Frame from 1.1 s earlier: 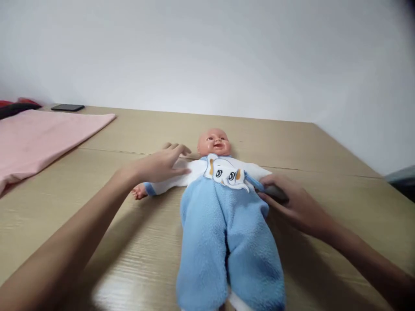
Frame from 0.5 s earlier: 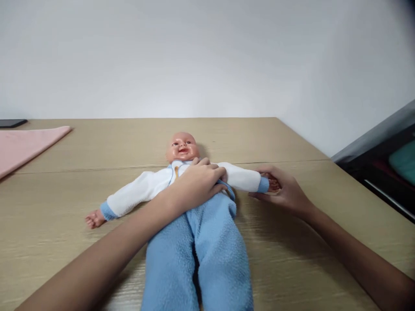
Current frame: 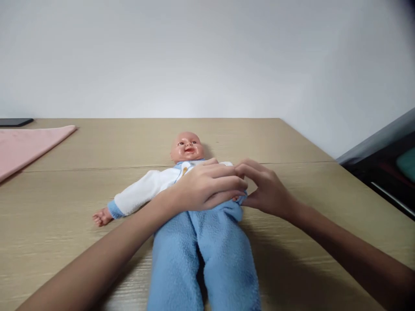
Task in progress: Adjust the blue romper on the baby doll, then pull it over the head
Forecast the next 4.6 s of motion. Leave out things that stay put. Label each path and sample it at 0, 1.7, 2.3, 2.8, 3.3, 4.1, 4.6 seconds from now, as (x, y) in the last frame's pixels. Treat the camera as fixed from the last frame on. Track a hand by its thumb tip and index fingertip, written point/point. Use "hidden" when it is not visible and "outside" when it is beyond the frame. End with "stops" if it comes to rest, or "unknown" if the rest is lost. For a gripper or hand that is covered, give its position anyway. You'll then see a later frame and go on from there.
left hand: (241, 193)/(243, 192) (221, 167)/(218, 162) (213, 160)/(213, 158) (203, 164)/(210, 159) (196, 176)/(195, 168) (167, 205)/(163, 207) (163, 199)/(170, 202)
right hand: (229, 191)/(236, 183) (225, 164)/(222, 163) (211, 159)/(213, 163) (245, 191)/(226, 172) (238, 187)/(230, 182) (227, 193)/(227, 185) (235, 185)/(238, 179)

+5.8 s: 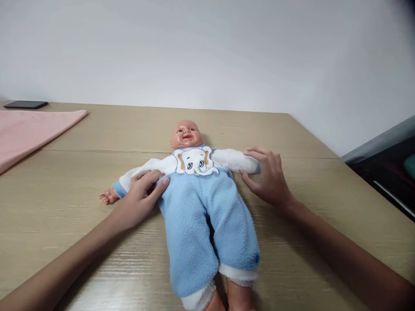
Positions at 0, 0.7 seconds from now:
left hand: (171, 180)/(160, 191) (231, 186)/(232, 157)
right hand: (241, 170)/(243, 155) (244, 179)/(243, 165)

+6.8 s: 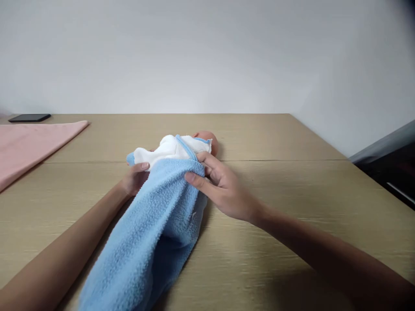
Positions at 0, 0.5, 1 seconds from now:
left hand: (149, 166)/(155, 156) (149, 166)/(156, 157) (148, 165)/(148, 162)
right hand: (182, 177)/(185, 172) (187, 167)/(205, 177) (197, 194)/(207, 187)

